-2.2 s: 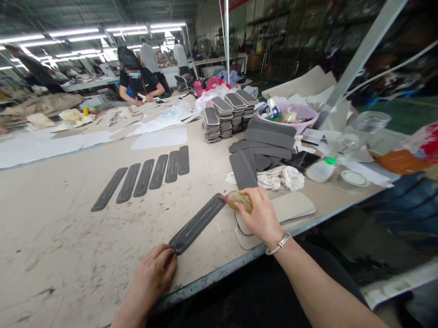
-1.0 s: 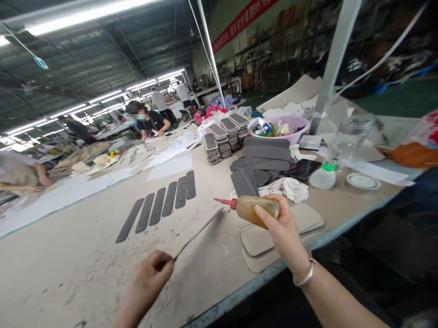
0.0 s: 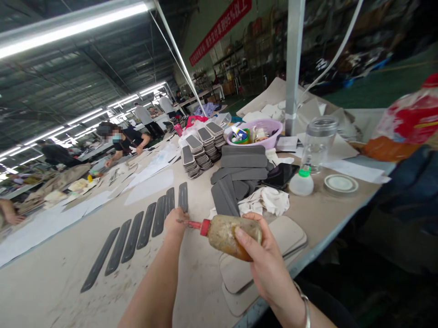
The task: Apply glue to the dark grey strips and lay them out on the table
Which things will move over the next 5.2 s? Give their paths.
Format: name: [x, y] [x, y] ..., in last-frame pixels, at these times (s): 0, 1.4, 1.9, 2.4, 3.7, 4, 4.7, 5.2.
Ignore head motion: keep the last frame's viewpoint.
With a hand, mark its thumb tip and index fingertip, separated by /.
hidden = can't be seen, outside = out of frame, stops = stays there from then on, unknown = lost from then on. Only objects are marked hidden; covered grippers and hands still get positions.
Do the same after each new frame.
glue squeeze bottle with red nozzle: [231, 236] hidden hidden [201, 281] outside outside outside outside
dark grey rounded strip: [223, 199] [226, 204] [193, 252] [177, 303] [183, 290] stops
left hand: [184, 214]/[183, 216] [228, 220]/[229, 218] [157, 302]/[164, 293] outside outside outside outside outside

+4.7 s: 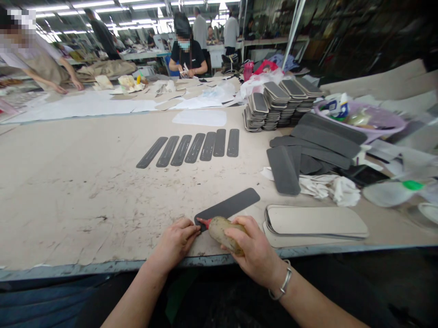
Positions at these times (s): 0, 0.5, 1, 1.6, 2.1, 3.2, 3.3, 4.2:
glue squeeze bottle with red nozzle: [227, 232] [240, 226] [275, 209] [238, 228] [234, 235] [253, 218] [268, 211] [273, 210]
dark grey rounded strip: [227, 208] [231, 207] [236, 207] [230, 207] [230, 206] [234, 205] stops
right hand: [232, 244]/[224, 233] [246, 237]/[239, 226] [274, 215]/[277, 203] [241, 237]/[243, 222] [236, 245]/[235, 230] [254, 226]/[255, 213] [268, 215]/[271, 204] [274, 215]/[278, 204]

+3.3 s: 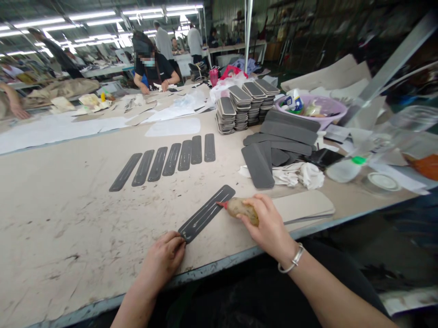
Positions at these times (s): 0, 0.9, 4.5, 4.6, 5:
glue squeeze bottle with red nozzle: [242, 210] [247, 208] hidden [286, 183] [319, 172]
dark grey rounded strip: [206, 213] [206, 213] [113, 173] [107, 176] [107, 176]
left hand: [184, 243]/[185, 245] [184, 243]/[185, 243] [95, 188]/[96, 188] unknown

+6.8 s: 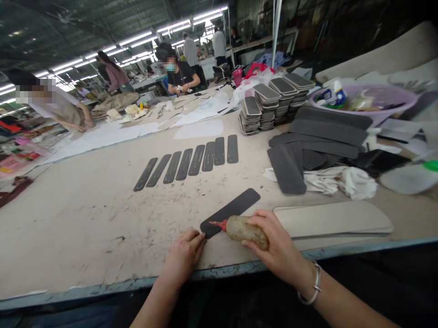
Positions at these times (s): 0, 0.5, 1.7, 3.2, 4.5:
glue squeeze bottle with red nozzle: [245, 231] [229, 237] [263, 213] [250, 225] [274, 195]
right hand: [248, 240]/[249, 224] [234, 248]/[229, 237] [264, 217]/[268, 207] [254, 231]/[254, 219] [276, 198]/[279, 189]

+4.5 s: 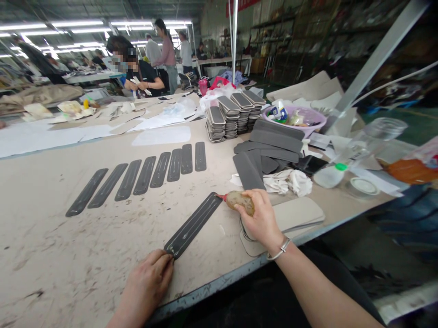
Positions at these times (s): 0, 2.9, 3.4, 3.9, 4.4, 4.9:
glue squeeze bottle with red nozzle: [240, 201] hidden [304, 183] [281, 195] [222, 239] [207, 251]
dark grey rounded strip: [194, 225] hidden hidden hidden [58, 205] [58, 205]
dark grey rounded strip: [248, 172] [248, 172] [251, 174] [210, 212] [203, 220] [202, 222]
left hand: [172, 261]/[173, 261] [243, 187]/[238, 184] [252, 184]/[250, 187] [193, 228]/[196, 222] [181, 264]/[185, 257] [181, 261]/[185, 259]

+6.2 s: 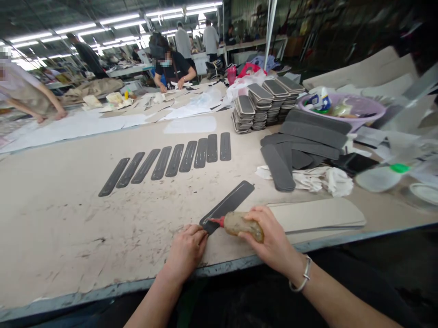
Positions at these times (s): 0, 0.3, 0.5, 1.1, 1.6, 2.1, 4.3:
glue squeeze bottle with red nozzle: [242, 225] [240, 232] [247, 232] [257, 216] [272, 197] [277, 190] hidden
dark grey rounded strip: [227, 206] [228, 205] [228, 206] [227, 206] [227, 206] [226, 207] [95, 186]
left hand: [206, 236]/[208, 237] [206, 235]/[209, 236] [207, 235]/[209, 236] [208, 234]/[208, 236] [208, 232]/[208, 235] [208, 233]/[208, 235] [86, 206]/[85, 208]
right hand: [245, 231]/[246, 219] [243, 239]/[241, 225] [250, 238]/[249, 225] [259, 221]/[261, 209] [273, 202]/[277, 192] [277, 192]/[283, 184] unknown

